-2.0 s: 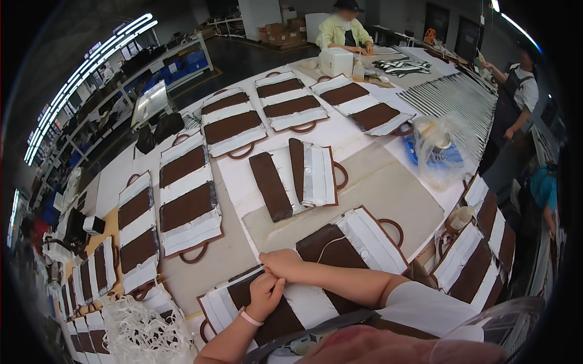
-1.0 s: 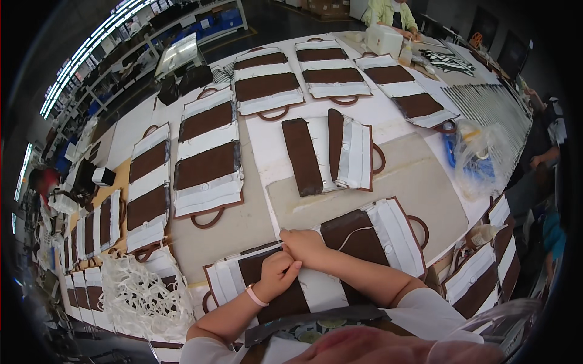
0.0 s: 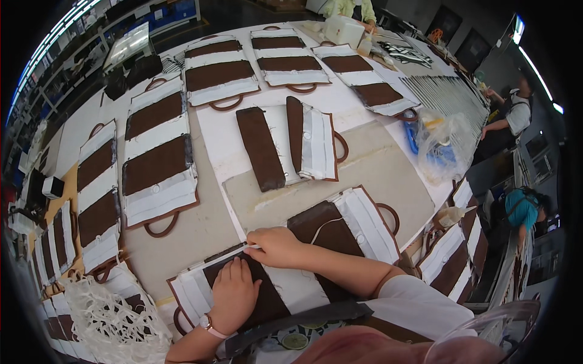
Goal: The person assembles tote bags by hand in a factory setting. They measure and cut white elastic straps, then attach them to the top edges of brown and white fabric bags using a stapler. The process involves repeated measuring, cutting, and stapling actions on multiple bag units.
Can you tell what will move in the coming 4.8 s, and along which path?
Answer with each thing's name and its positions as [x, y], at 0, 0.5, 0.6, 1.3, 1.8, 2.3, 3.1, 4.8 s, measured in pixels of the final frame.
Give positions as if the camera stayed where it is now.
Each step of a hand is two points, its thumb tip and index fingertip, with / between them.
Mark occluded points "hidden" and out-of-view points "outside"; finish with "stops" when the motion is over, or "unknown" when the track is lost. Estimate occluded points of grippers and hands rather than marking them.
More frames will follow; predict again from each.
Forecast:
white strap strip: [273, 248] [270, 248] [271, 245] [269, 235] [269, 234] [268, 234] [269, 233] [273, 234]
left hand: [256, 285]/[244, 260] [256, 278]/[243, 250] [256, 279]/[242, 251] [256, 278]/[242, 249] [256, 277]/[250, 246] [259, 275]/[253, 244] [297, 266]/[276, 229] [319, 239]/[318, 211]
right hand: [248, 251]/[254, 246] [267, 254]/[268, 250] [276, 249]/[275, 244] [292, 228]/[297, 225] [288, 227]/[299, 224] [286, 227]/[296, 225] [325, 209]/[332, 209] [333, 209]/[342, 205]

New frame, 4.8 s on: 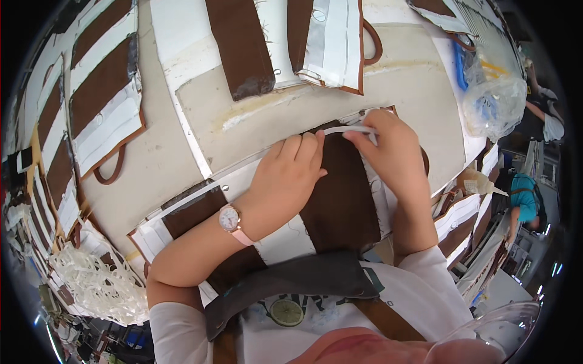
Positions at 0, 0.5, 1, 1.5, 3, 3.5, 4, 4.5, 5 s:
white strap strip: [253, 161] [257, 161] [256, 160] [256, 159] [271, 137] [251, 154] [262, 112] [266, 108] [248, 150]
left hand: [320, 173]/[325, 134] [321, 175]/[329, 134] [323, 170]/[339, 132] [328, 161]/[341, 131] [337, 148]/[335, 140] [320, 221]/[316, 210] [284, 212]/[288, 191] [320, 207]/[326, 188] [352, 169]/[357, 140]
right hand: [347, 134]/[362, 130] [368, 118]/[375, 122] [361, 117]/[371, 117] [385, 117]/[390, 119] [389, 103]/[389, 101] [337, 140]/[331, 136] [387, 92]/[383, 88] [378, 90]/[382, 90] [376, 111]/[382, 107]

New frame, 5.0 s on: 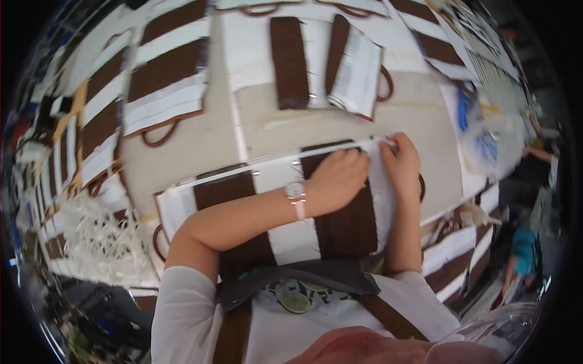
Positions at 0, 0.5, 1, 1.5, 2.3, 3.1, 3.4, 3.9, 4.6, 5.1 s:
white strap strip: [276, 158] [265, 176] [266, 176] [265, 174] [256, 161] [261, 157] [258, 151] [263, 153] stops
small thread snips: hidden hidden hidden hidden hidden hidden [445, 223] [461, 230] [400, 177] [408, 185]
left hand: [359, 188]/[365, 164] [353, 187]/[363, 162] [353, 186]/[361, 161] [355, 185]/[366, 152] [374, 145]/[380, 134] [371, 146]/[373, 144] [370, 145]/[374, 143] [374, 142]/[378, 135] [377, 140]/[381, 130] [395, 146]/[393, 145]
right hand: [384, 144]/[390, 142] [387, 151]/[391, 151] [387, 149]/[391, 149] [387, 150]/[393, 150] [388, 148]/[390, 148] [438, 205]/[440, 203] [440, 221]/[447, 219] [453, 234]/[460, 230] [402, 185]/[398, 175] [405, 183]/[395, 187]

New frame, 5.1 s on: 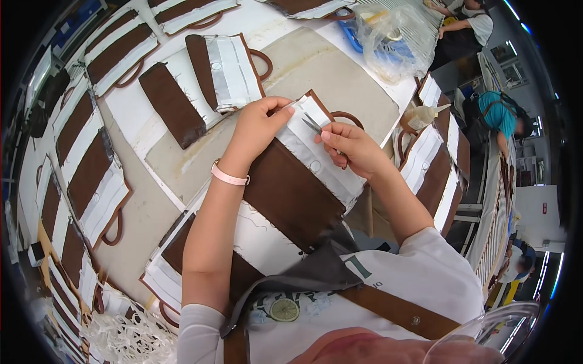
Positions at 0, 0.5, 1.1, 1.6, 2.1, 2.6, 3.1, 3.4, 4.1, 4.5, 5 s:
white strap strip: [204, 193] [204, 191] [204, 192] [206, 194] [205, 194] [204, 193] [204, 193] [204, 193] [199, 202] [184, 216] [180, 221]
small thread snips: [322, 133] [316, 120] [314, 117] [410, 137] [376, 160] [382, 162] [378, 126] [380, 144] stops
brown and white tote bag panel: [255, 237] [255, 237] [255, 237] [255, 237] [255, 237] [255, 237] [255, 237] [254, 236] [259, 230] [247, 234] [237, 237]
left hand: [292, 110]/[292, 110] [296, 109]/[296, 110] [297, 110]/[298, 111] [283, 113]/[280, 97] [306, 121]/[306, 89] [236, 220]/[232, 194] [250, 240]/[251, 221] [259, 229]/[256, 205] [194, 275]/[165, 262] [182, 278]/[156, 267] [182, 276]/[154, 268]
right hand: [323, 133]/[319, 142] [316, 127]/[319, 137] [316, 123]/[317, 138] [411, 127]/[396, 138] [372, 165]/[371, 146] [374, 172]/[378, 148] [374, 127]/[379, 121] [307, 118]/[301, 109] [213, 230]/[196, 222] [169, 255]/[158, 253] [161, 256]/[157, 256]

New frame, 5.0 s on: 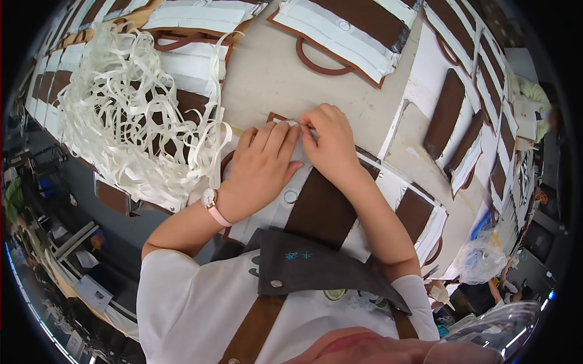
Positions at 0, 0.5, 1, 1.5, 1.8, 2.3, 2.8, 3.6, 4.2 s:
left hand: [293, 165]/[297, 128] [289, 159]/[290, 126] [279, 141]/[283, 124] [282, 154]/[292, 126] [287, 163]/[300, 132] [291, 158]/[293, 121] [299, 164]/[309, 135] [296, 158]/[306, 130] [303, 173]/[323, 145]
right hand: [306, 130]/[307, 125] [304, 135]/[298, 126] [300, 145]/[296, 130] [307, 132]/[310, 126] [309, 131]/[312, 130] [308, 150]/[305, 135] [322, 134]/[325, 134] [325, 154]/[320, 135] [336, 146]/[338, 142]

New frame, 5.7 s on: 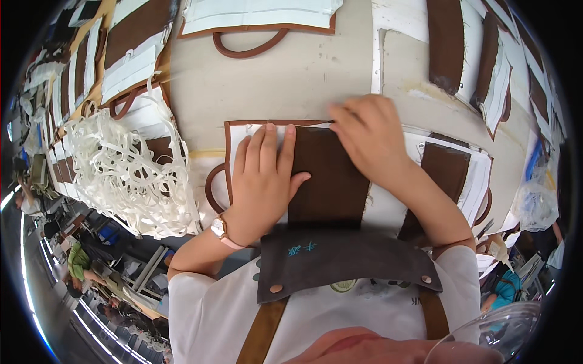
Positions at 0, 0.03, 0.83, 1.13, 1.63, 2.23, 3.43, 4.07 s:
left hand: [299, 173]/[295, 128] [300, 173]/[296, 128] [316, 172]/[321, 136] [316, 172]/[319, 135] [310, 168]/[314, 130] [309, 164]/[311, 125] [319, 167]/[332, 133] [317, 168]/[331, 131]
right hand: [342, 127]/[336, 111] [345, 128]/[342, 113] [346, 138]/[344, 125] [344, 134]/[342, 122] [357, 140]/[353, 131] [358, 139]/[356, 129] [354, 139]/[352, 129] [367, 157]/[362, 133]

